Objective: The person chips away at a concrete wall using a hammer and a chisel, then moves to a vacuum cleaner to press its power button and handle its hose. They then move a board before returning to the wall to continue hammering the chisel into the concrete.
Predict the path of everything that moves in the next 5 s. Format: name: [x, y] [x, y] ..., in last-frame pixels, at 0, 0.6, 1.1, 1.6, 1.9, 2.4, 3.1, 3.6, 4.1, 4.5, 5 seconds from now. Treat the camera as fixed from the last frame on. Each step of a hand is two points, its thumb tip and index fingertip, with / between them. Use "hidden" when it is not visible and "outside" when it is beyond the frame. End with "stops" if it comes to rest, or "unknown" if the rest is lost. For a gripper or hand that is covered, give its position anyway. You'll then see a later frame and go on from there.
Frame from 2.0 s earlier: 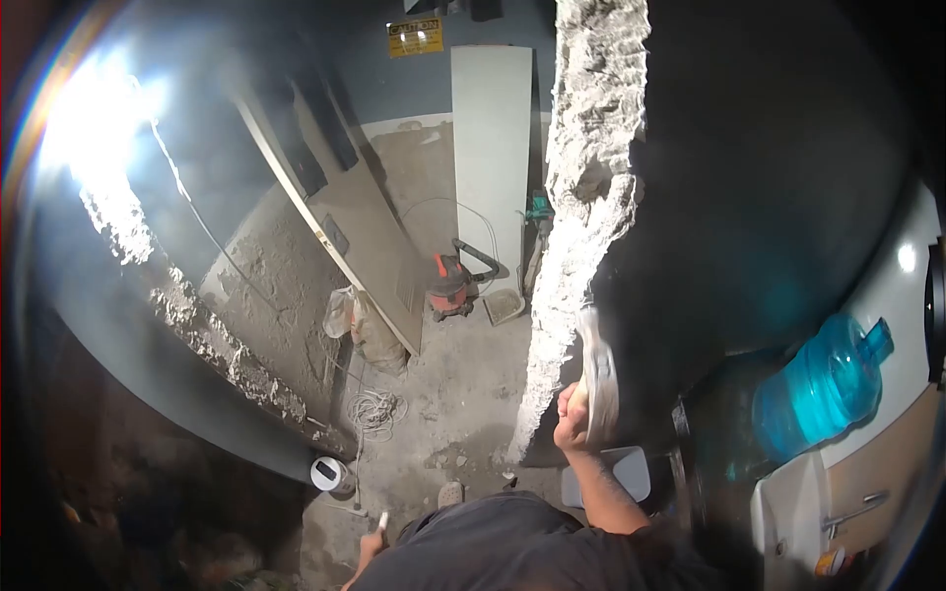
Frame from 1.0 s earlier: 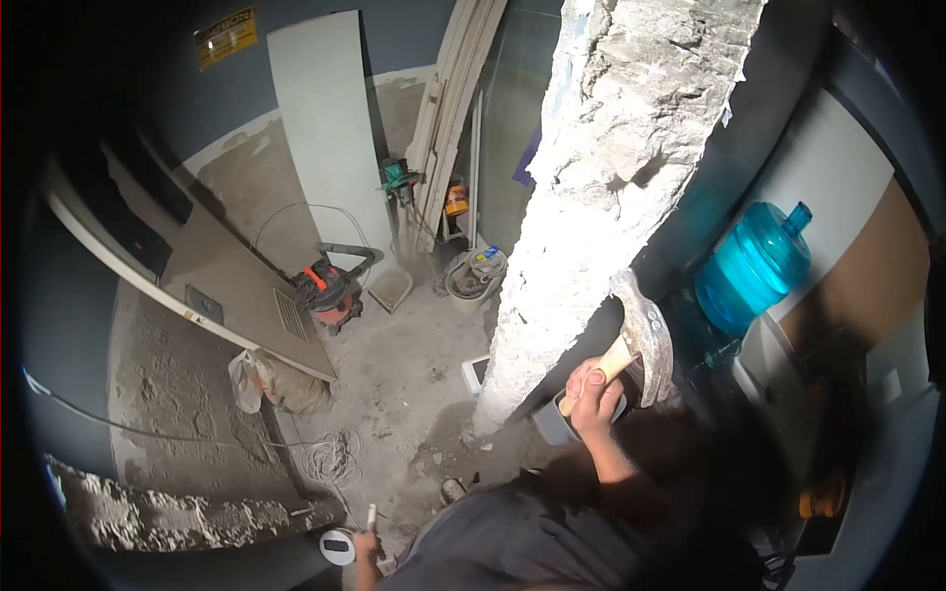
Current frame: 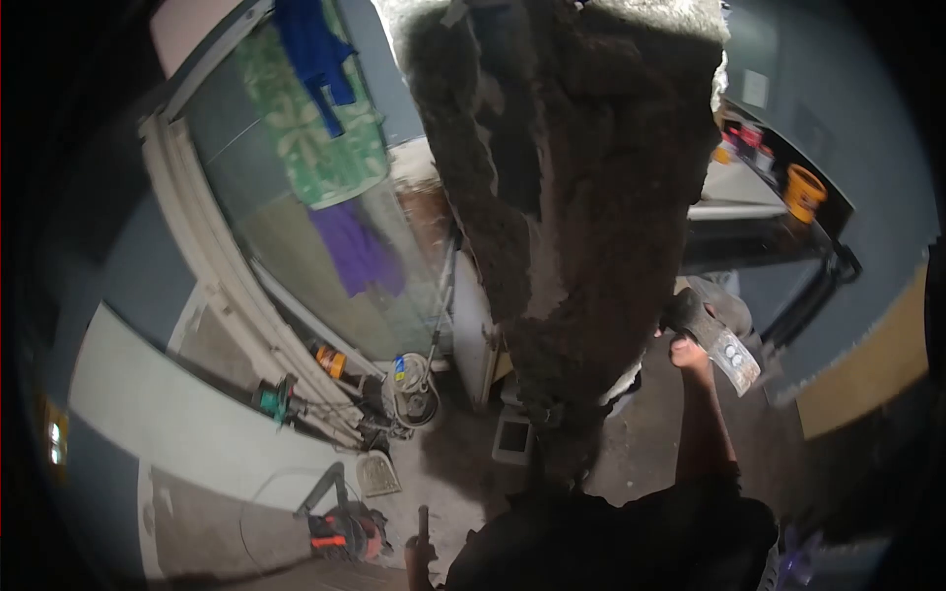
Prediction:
claw hammer with wooden handle: [709, 340] [678, 577] [495, 465] [473, 541] [450, 555] [390, 500] [352, 459] [431, 435] [409, 472] [339, 485] [435, 474]
pale stick-shaped chisel: [423, 529] hidden hidden [432, 441] [425, 399] [437, 343] [429, 333] [433, 331] [443, 353] [420, 350] [436, 354]
left hand: [438, 537]/[424, 534] [390, 415]/[386, 415] [380, 400]/[377, 398] [416, 445]/[424, 438] [406, 401]/[431, 382] [419, 345]/[449, 325] [411, 334]/[444, 325] [416, 338]/[445, 328] [424, 348]/[452, 331] [404, 350]/[418, 332] [419, 354]/[431, 330]
right hand: [662, 337]/[666, 319] [604, 557]/[649, 500] [450, 484]/[455, 468] [447, 546]/[452, 557] [422, 545]/[425, 553] [358, 468]/[390, 470] [378, 430]/[377, 436] [411, 426]/[419, 437] [373, 449]/[411, 452] [306, 450]/[362, 452] [407, 453]/[419, 446]

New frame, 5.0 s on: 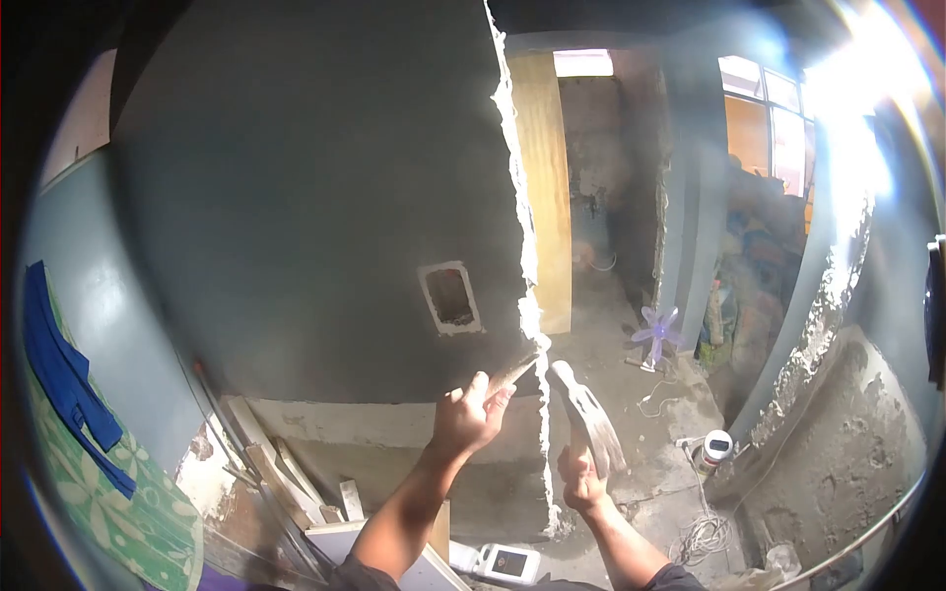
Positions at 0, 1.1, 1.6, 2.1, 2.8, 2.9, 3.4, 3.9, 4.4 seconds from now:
claw hammer with wooden handle: [585, 426] [558, 420] [580, 481] [581, 466] [645, 411] [616, 403] [607, 419] [567, 364] [650, 419]
pale stick-shaped chisel: [513, 371] [504, 378] [512, 370] [534, 365] [522, 352] [524, 351] [520, 347] [517, 353] [525, 343]
left hand: [510, 384]/[487, 391] [512, 383]/[492, 385] [510, 382]/[494, 382] [528, 387]/[511, 382] [524, 369]/[501, 381] [523, 371]/[502, 382] [520, 366]/[497, 376] [522, 358]/[498, 375] [528, 361]/[504, 378]
right hand: [570, 456]/[562, 462] [554, 449]/[555, 443] [551, 469]/[551, 456] [561, 483]/[569, 469] [622, 448]/[596, 430] [592, 428]/[579, 426] [584, 447]/[574, 430] [572, 407]/[569, 424] [633, 450]/[596, 419]

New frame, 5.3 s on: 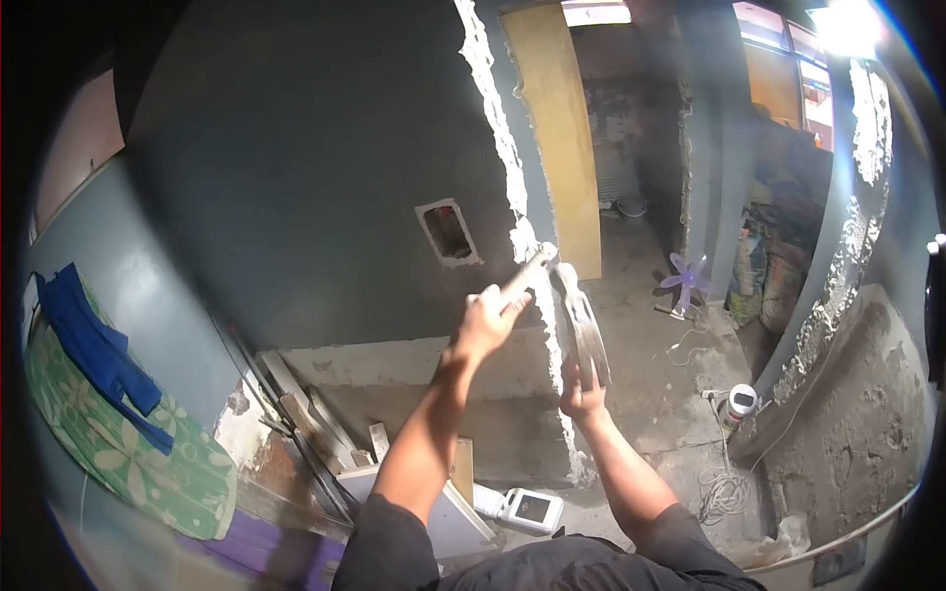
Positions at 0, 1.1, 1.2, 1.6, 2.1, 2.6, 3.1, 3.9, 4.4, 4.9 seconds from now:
claw hammer with wooden handle: [582, 337] [604, 270] [595, 263] [611, 274] [583, 276] [587, 261] [675, 379] [644, 255] [595, 245] [659, 229]
pale stick-shaped chisel: [522, 279] [548, 266] [545, 262] [544, 265] [545, 267] [546, 263] [597, 364] [551, 260] stops
left hand: [526, 295]/[500, 306] [557, 287]/[566, 298] [552, 288]/[563, 299] [552, 288]/[560, 299] [550, 285]/[563, 298] [554, 277]/[565, 291] [595, 385]/[584, 392] [561, 286]/[570, 287] stops
right hand: [572, 363]/[566, 345] [611, 303]/[609, 290] [612, 295]/[608, 287] [611, 311]/[604, 294] [596, 306]/[613, 308] [604, 292]/[615, 298] [674, 404]/[663, 407] [643, 305]/[626, 309] [621, 285]/[619, 303] [649, 272]/[634, 294]

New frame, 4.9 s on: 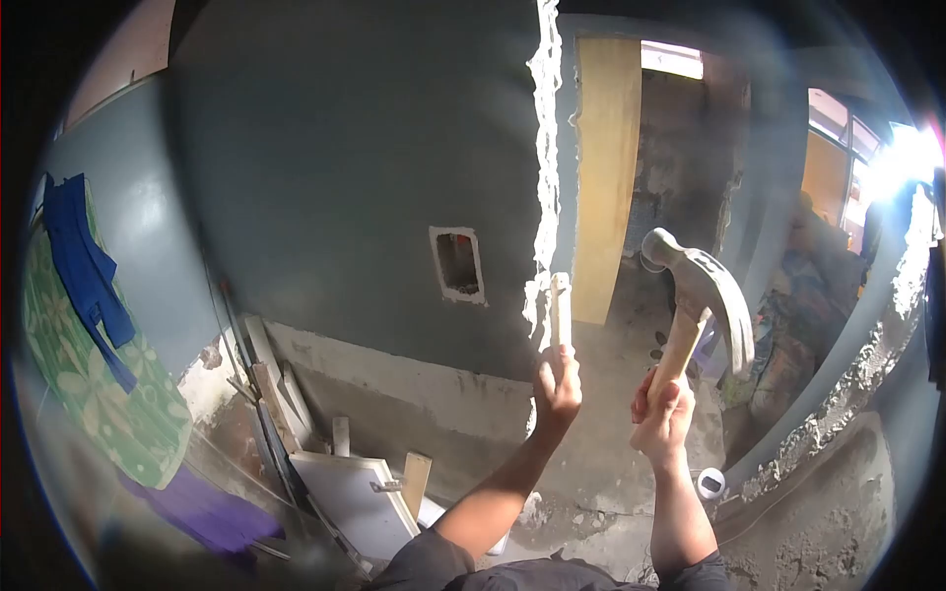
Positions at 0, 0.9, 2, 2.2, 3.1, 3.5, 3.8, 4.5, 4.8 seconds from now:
claw hammer with wooden handle: [687, 328] [614, 330] [654, 569] [647, 571] [615, 578] [617, 574] [619, 571] [624, 564] [649, 474]
pale stick-shaped chisel: [560, 316] [559, 315] [557, 521] [419, 566] outside [486, 537] [514, 543] [522, 437] [547, 358]
left hand: [561, 356]/[569, 359] [558, 342]/[570, 355] [543, 528]/[541, 523] [426, 571]/[435, 578] outside [483, 549]/[477, 549] [511, 553]/[505, 552] [519, 452]/[508, 440] [544, 387]/[525, 397]
right hand: [663, 374]/[639, 387] [629, 380]/[626, 396] [641, 573]/[641, 587] outside outside outside outside [616, 584]/[624, 590] [622, 497]/[620, 501]

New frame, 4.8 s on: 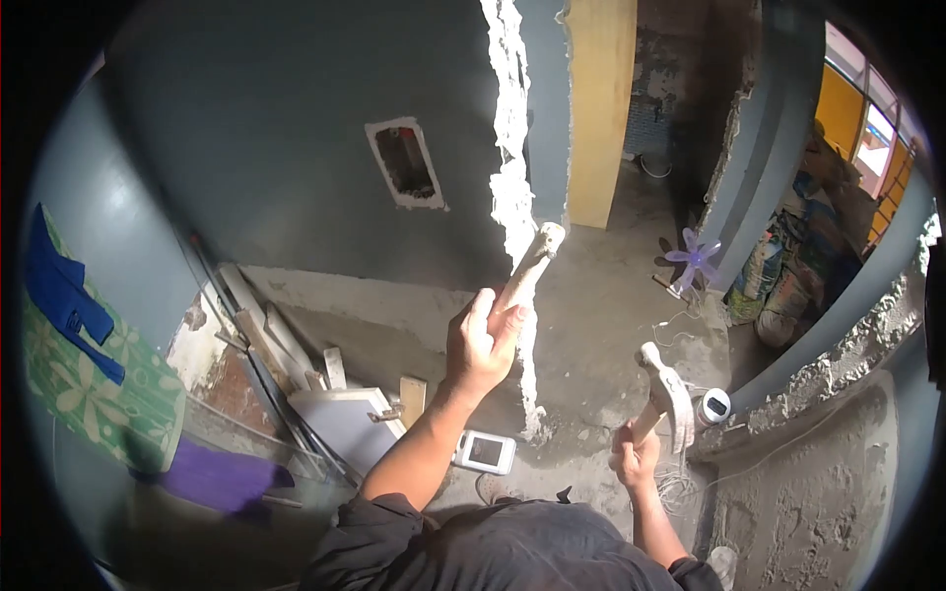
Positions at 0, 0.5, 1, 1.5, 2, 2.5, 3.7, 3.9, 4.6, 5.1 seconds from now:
claw hammer with wooden handle: [655, 408] [657, 387] [601, 293] [657, 344] [649, 328] [586, 262] [588, 288] [649, 298] [668, 435] [641, 293]
pale stick-shaped chisel: [528, 270] [515, 259] [514, 243] [547, 275] [517, 245] [512, 243] [517, 264] [514, 254] [572, 278] [452, 308]
left hand: [524, 307]/[503, 319] [511, 291]/[494, 299] [510, 280]/[493, 284] [526, 296]/[514, 294] [509, 288]/[502, 293] [511, 283]/[505, 299] [518, 277]/[527, 300] [512, 271]/[520, 291] [563, 310]/[568, 316] [446, 349]/[446, 353]
right hand: [624, 433]/[622, 437] [593, 397]/[585, 380] [577, 339]/[580, 352] [609, 388]/[593, 371] [635, 385]/[606, 376] [577, 328]/[595, 334] [604, 355]/[618, 349] [646, 385]/[649, 383] [651, 470]/[633, 482] [587, 367]/[590, 352]

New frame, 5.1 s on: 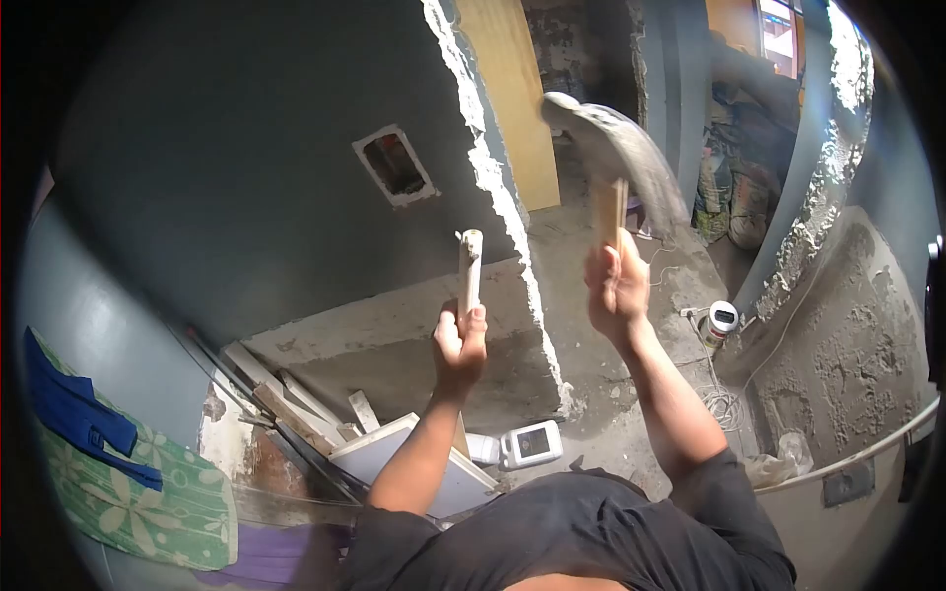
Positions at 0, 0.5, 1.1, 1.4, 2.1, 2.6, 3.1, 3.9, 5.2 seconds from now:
claw hammer with wooden handle: [612, 185] [555, 191] [607, 303] [594, 310] [538, 314] [554, 339] [565, 411] [620, 368] [621, 281]
pale stick-shaped chisel: [469, 273] [431, 344] [487, 245] [485, 240] [474, 247] [473, 248] [471, 250] [480, 245] [486, 231]
left hand: [476, 309]/[476, 317] [440, 372]/[442, 376] [482, 268]/[476, 262] [474, 267]/[474, 263] [463, 268]/[461, 268] [462, 266]/[460, 269] [463, 265]/[460, 265] [474, 263]/[462, 274] [480, 254]/[467, 269]
right hand: [599, 250]/[595, 251] [559, 232]/[568, 245] [586, 323]/[596, 331] [560, 333]/[571, 345] [530, 326]/[538, 328] [528, 345]/[540, 346] [530, 341]/[542, 355] [562, 334]/[568, 352] [568, 301]/[572, 326]

